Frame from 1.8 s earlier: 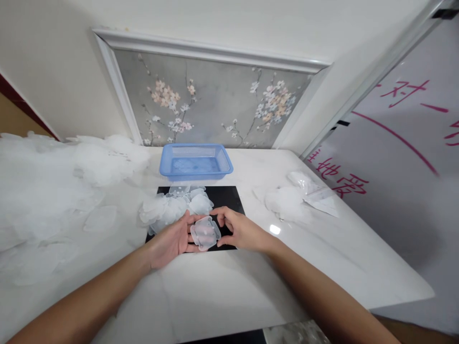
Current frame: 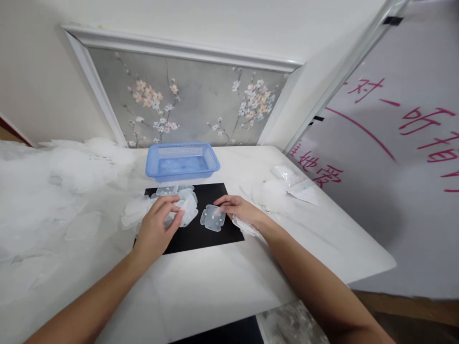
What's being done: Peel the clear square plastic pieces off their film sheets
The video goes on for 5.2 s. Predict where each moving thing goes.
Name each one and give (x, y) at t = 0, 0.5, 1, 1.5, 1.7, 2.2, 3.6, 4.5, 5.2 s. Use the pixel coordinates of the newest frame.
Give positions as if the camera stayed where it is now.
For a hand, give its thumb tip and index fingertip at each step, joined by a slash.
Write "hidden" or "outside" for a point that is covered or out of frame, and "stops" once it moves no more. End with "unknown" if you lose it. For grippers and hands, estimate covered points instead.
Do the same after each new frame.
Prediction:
stack of clear plastic pieces: (245, 226) (245, 227) (224, 230) (243, 228) (243, 227) (244, 224) (233, 240) (239, 232) (231, 243)
clear square plastic piece: (184, 210) (191, 221) (193, 224) (209, 217) (210, 216) (211, 215) hidden hidden hidden
clear square plastic piece: hidden hidden hidden (184, 213) (182, 212) (185, 233) (205, 229) (213, 227) hidden
clear square plastic piece: hidden hidden hidden hidden hidden hidden (184, 201) (195, 225) (204, 225)
left hand: (184, 212)/(181, 218) (182, 215)/(188, 211) (177, 205)/(195, 210) (183, 223)/(189, 217) (180, 217)/(185, 218) (180, 221)/(180, 224) (187, 217)/(190, 202) (187, 215)/(182, 221) (187, 215)/(191, 209)
right hand: (220, 210)/(216, 205) (217, 212)/(214, 208) (208, 227)/(208, 214) (216, 214)/(211, 210) (220, 213)/(213, 209) (218, 199)/(213, 208) (207, 215)/(208, 213) (215, 217)/(211, 212) (206, 220)/(203, 221)

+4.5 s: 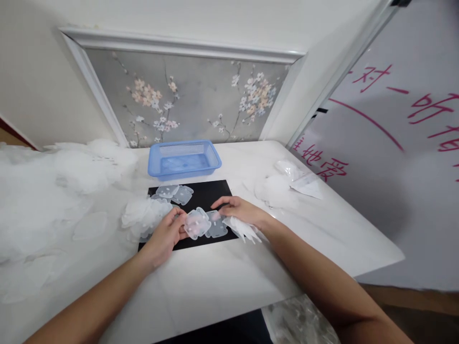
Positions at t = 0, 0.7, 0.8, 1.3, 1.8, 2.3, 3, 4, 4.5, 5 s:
stack of clear plastic pieces: (242, 228) (234, 240) (236, 232) (242, 227) (240, 233) (226, 229) (216, 232) (247, 226) (242, 228) (234, 228)
clear square plastic piece: (197, 223) (206, 223) (205, 223) (210, 222) (210, 224) hidden hidden hidden hidden hidden
clear square plastic piece: (183, 195) (183, 195) (183, 195) (192, 215) (181, 213) (187, 217) (190, 218) (217, 219) (214, 218) hidden
clear square plastic piece: hidden hidden hidden hidden hidden hidden hidden (177, 221) (186, 217) (178, 206)
left hand: (189, 213)/(185, 220) (189, 214)/(193, 207) (188, 216)/(191, 207) (181, 211)/(185, 209) (184, 215)/(180, 203) (171, 202)/(181, 193) (166, 202)/(184, 193) (179, 217)/(185, 215) (180, 210)/(174, 213) (170, 203)/(174, 194)
right hand: (217, 214)/(213, 209) (208, 218)/(205, 219) (211, 217)/(206, 215) (219, 212)/(211, 209) (217, 215)/(211, 212) (212, 219)/(210, 215) (201, 231)/(198, 218) (222, 208)/(216, 204) (217, 209)/(215, 205) (217, 210)/(231, 208)

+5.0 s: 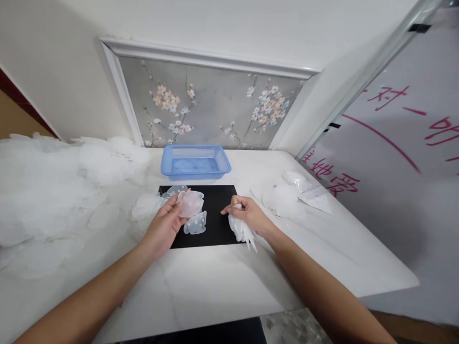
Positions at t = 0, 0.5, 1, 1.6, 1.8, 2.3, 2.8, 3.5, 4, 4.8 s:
stack of clear plastic pieces: (242, 229) (239, 235) (227, 245) (250, 234) (249, 233) (249, 233) (241, 229) (249, 237) (255, 233) (256, 235)
clear square plastic piece: (190, 203) (190, 202) (201, 214) (221, 215) (220, 214) (220, 214) hidden hidden hidden hidden
clear square plastic piece: (195, 223) (195, 223) (195, 220) (195, 218) (190, 210) (192, 212) (193, 213) (215, 210) (218, 209) (218, 212)
clear square plastic piece: hidden hidden hidden hidden hidden hidden hidden (193, 209) (188, 208) (191, 220)
left hand: (183, 199)/(187, 191) (165, 189)/(185, 184) (176, 196)/(198, 195) (195, 218)/(196, 211) (190, 206)/(189, 210) (181, 197)/(192, 198) (177, 194)/(193, 197) (199, 221)/(200, 206) (186, 204)/(182, 211) (182, 198)/(194, 203)
right hand: (226, 210)/(240, 210) (225, 215)/(221, 206) (217, 227)/(206, 218) (228, 212)/(223, 206) (228, 212)/(223, 206) (228, 212)/(223, 206) (225, 207)/(221, 205) (221, 211)/(220, 219) (228, 211)/(221, 216) (227, 212)/(230, 218)

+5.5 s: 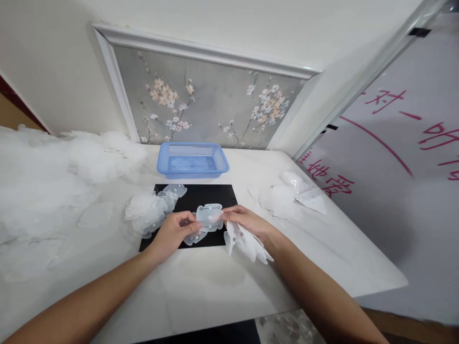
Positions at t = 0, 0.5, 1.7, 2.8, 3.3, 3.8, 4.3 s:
stack of clear plastic pieces: (247, 242) (247, 241) (190, 157) stops
clear square plastic piece: (194, 234) (199, 236) (190, 227) (219, 203) (217, 201) (204, 211) (211, 206)
clear square plastic piece: hidden hidden hidden (193, 204) (191, 212) (201, 234) hidden
left hand: (205, 223)/(196, 231) (202, 223)/(201, 234) (184, 216)/(186, 227) (190, 197)/(188, 202) (196, 201)/(198, 206) (212, 227)/(207, 228) (226, 287)/(234, 316)
right hand: (219, 217)/(217, 222) (222, 216)/(222, 223) (189, 216)/(185, 196) (227, 196)/(221, 199) (225, 196)/(220, 198) (215, 203)/(209, 206) (221, 198)/(217, 203)

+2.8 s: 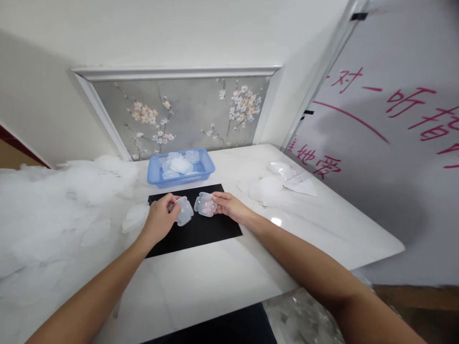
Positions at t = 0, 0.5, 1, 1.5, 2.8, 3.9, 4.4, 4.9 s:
clear square plastic piece: (206, 204) (203, 203) (192, 214) (197, 208) (205, 205) (208, 205) (210, 208) (210, 215)
clear square plastic piece: (182, 210) (181, 217) (193, 236) hidden hidden hidden hidden hidden
left hand: (179, 204)/(178, 209) (183, 207)/(188, 211) (201, 228)/(198, 230) (212, 278)/(223, 304) (159, 198)/(181, 197) stops
right hand: (211, 197)/(209, 200) (208, 197)/(206, 199) (199, 205)/(196, 209) (204, 200)/(202, 205) (212, 216)/(202, 202) (215, 193)/(207, 199) (211, 205)/(217, 204) (213, 207)/(217, 214)

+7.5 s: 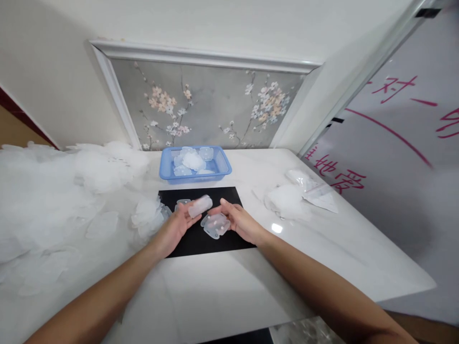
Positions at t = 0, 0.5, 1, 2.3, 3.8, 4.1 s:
clear square plastic piece: (200, 205) (215, 220) hidden hidden hidden hidden
clear square plastic piece: (184, 204) (187, 210) (198, 216) (213, 222) hidden hidden
clear square plastic piece: hidden hidden hidden (189, 220) (212, 223) hidden
left hand: (179, 199)/(201, 200) (183, 211)/(189, 196) (197, 223)/(200, 206) (185, 206)/(184, 207) (185, 209)/(183, 206) (187, 209)/(189, 207)
right hand: (219, 201)/(211, 216) (216, 209)/(212, 215) (219, 206)/(220, 212) (219, 214)/(220, 210) (217, 216)/(216, 211) (221, 207)/(221, 209)

